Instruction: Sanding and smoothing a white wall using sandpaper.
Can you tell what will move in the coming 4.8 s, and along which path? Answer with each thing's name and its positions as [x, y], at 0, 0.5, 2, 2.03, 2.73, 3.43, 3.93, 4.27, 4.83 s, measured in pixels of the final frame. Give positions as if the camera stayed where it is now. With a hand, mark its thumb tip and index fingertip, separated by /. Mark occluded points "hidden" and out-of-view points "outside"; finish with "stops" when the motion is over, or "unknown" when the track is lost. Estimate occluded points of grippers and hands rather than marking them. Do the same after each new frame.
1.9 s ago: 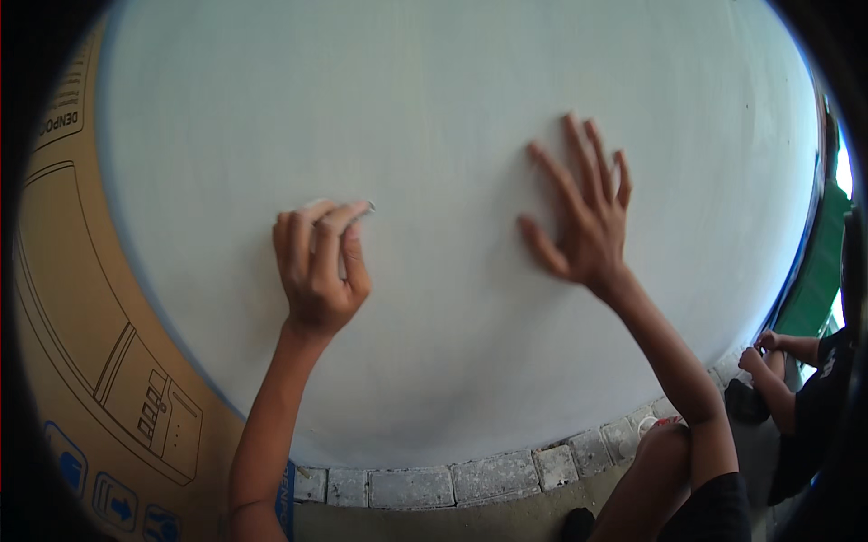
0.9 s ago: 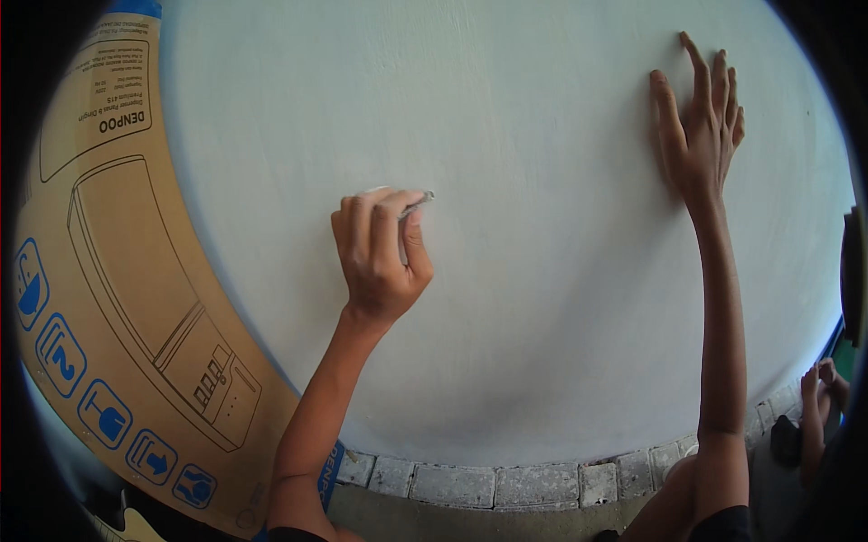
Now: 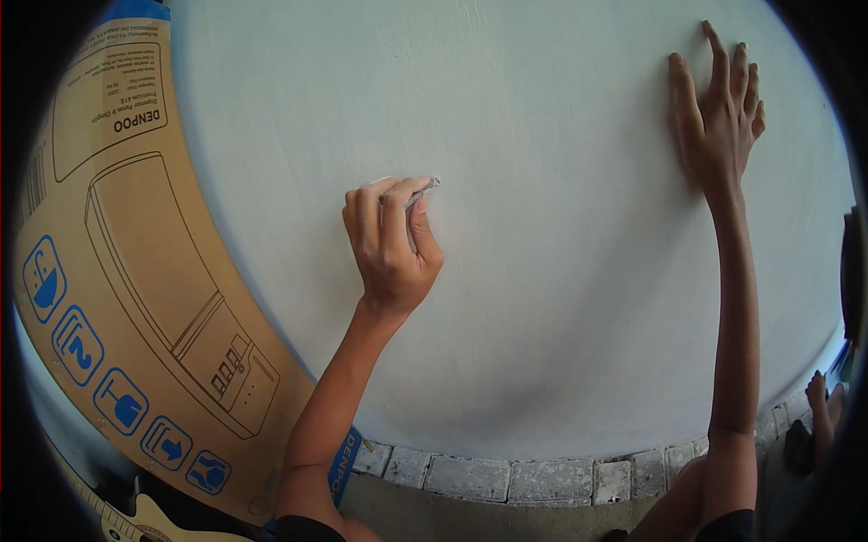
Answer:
folded piece of sandpaper: [418, 194] [431, 199] [436, 185] [436, 185] [437, 207] [433, 193] [441, 200] [415, 183] [455, 207]
left hand: [422, 196]/[429, 185] [420, 196]/[429, 182] [443, 185]/[428, 183] [443, 186]/[429, 185] [440, 203]/[427, 206] [443, 193]/[435, 195] [452, 192]/[444, 195] [431, 178]/[418, 182] [456, 195]/[446, 192]

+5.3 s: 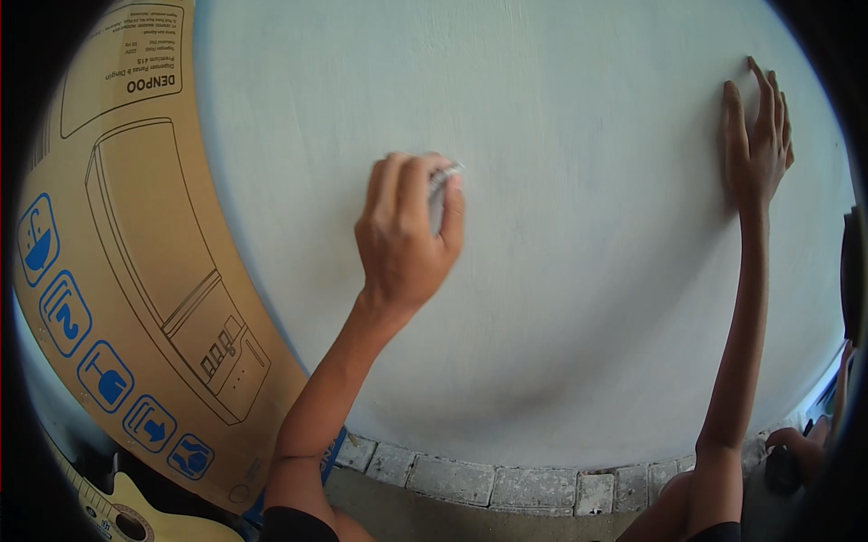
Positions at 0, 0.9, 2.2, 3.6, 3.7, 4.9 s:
folded piece of sandpaper: [438, 186] [435, 179] [442, 199] [419, 172] [423, 172] [429, 176]
left hand: [457, 179]/[449, 173] [444, 175]/[442, 169] [447, 195]/[448, 191] [417, 168]/[424, 153] [422, 170]/[429, 156] [425, 180]/[439, 161]
right hand: [727, 89]/[755, 60] [726, 88]/[755, 61] [727, 90]/[754, 65] [669, 111]/[694, 46] [685, 108]/[711, 48] [702, 104]/[745, 55]

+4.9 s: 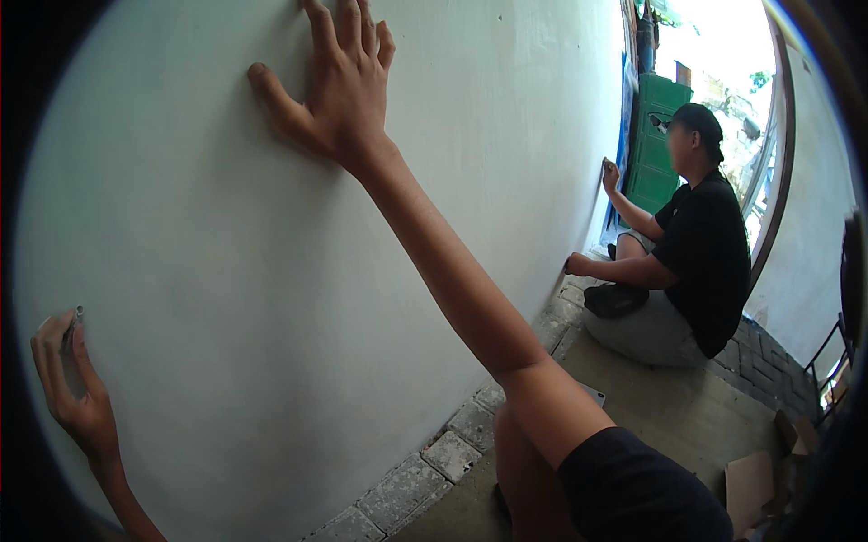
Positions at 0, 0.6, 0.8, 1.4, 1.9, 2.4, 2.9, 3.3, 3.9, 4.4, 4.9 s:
folded piece of sandpaper: [71, 333] [94, 338] [78, 335] [88, 340] [82, 355] [89, 356] [82, 347] [72, 348] [94, 352] [102, 355] [88, 358]
left hand: [72, 337]/[69, 315] [92, 339]/[90, 322] [81, 335]/[77, 318] [87, 335]/[84, 321] [84, 323]/[79, 317] [93, 332]/[88, 322] [86, 339]/[81, 325] [76, 338]/[70, 323] [90, 347]/[84, 329] [95, 348]/[89, 330] [82, 349]/[76, 331]

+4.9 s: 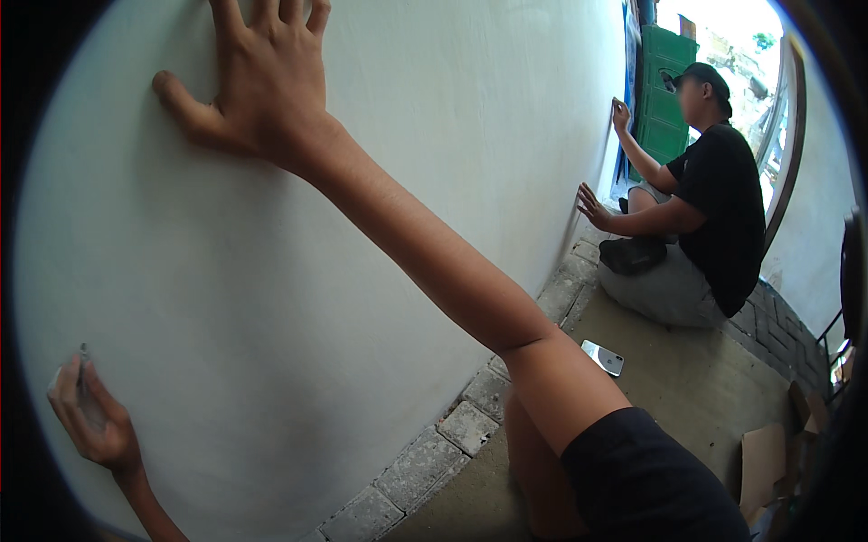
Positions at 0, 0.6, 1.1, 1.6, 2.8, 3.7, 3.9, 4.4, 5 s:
folded piece of sandpaper: [83, 379] [52, 376] [70, 367] [75, 371] [56, 372] [63, 370] [101, 368] [84, 372] [49, 374]
left hand: [76, 372]/[68, 356] [56, 360]/[46, 347] [74, 357]/[65, 347] [74, 361]/[65, 346] [60, 360]/[51, 345] [64, 359]/[55, 344] [95, 365]/[88, 351] [80, 364]/[72, 352] [57, 361]/[47, 346]

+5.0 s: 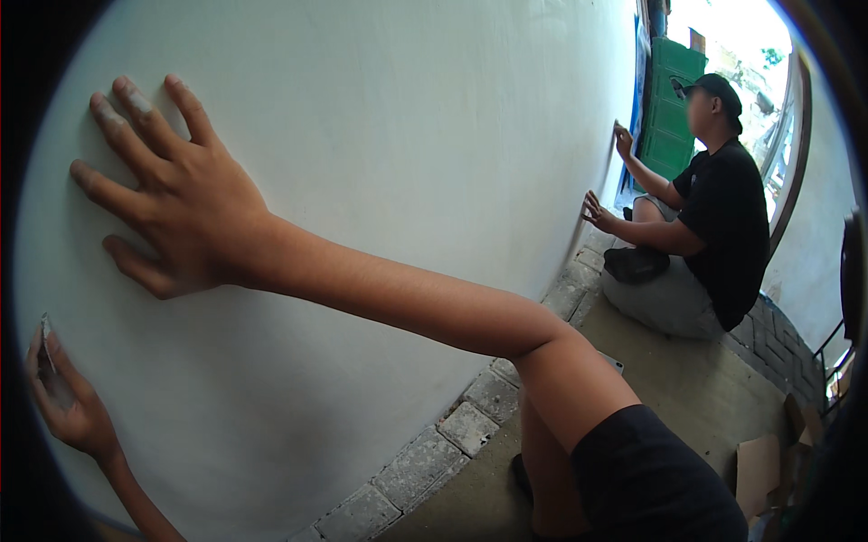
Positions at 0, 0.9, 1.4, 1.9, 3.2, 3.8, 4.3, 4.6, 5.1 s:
folded piece of sandpaper: [46, 352] [54, 351] [49, 355] [58, 350] [72, 347] [82, 347] [83, 362] [55, 356] [46, 355]
left hand: [55, 339]/[46, 323] [62, 341]/[52, 326] [56, 347]/[46, 332] [69, 341]/[58, 324] [86, 330]/[74, 327] [93, 332]/[84, 333] [85, 342]/[74, 341] [61, 345]/[51, 337] [58, 336]/[47, 328]
right hand: [117, 251]/[87, 175] [118, 247]/[93, 164] [152, 100]/outside [155, 108]/outside [176, 103]/outside [174, 296]/[123, 221] [159, 325]/[103, 251] [146, 194]/[130, 83] [148, 152]/[160, 37]

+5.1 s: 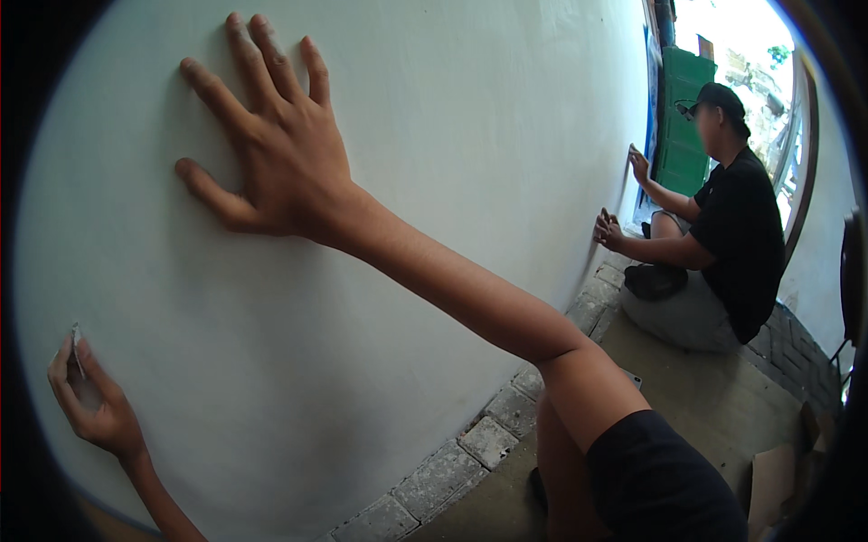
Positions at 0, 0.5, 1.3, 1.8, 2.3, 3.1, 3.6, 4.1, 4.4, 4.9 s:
folded piece of sandpaper: [76, 358] [108, 349] [200, 349] [231, 442] [251, 440] [236, 460] [245, 447] [260, 441] [234, 455] [243, 454]
left hand: [90, 340]/[79, 332] [126, 331]/[112, 330] [197, 337]/[184, 329] [241, 440]/[224, 443] [261, 441]/[263, 449] [249, 455]/[258, 454] [260, 447]/[264, 445] [263, 440]/[270, 440] [249, 449]/[256, 447] [257, 454]/[261, 449]
right hand: [189, 177]/[195, 67] [197, 160]/[204, 57] [189, 152]/[186, 62] [205, 184]/[183, 97] [305, 354]/[246, 299] [320, 367]/[280, 330] [323, 364]/[281, 334] [319, 366]/[276, 336] [321, 366]/[279, 335] [299, 404]/[254, 375]

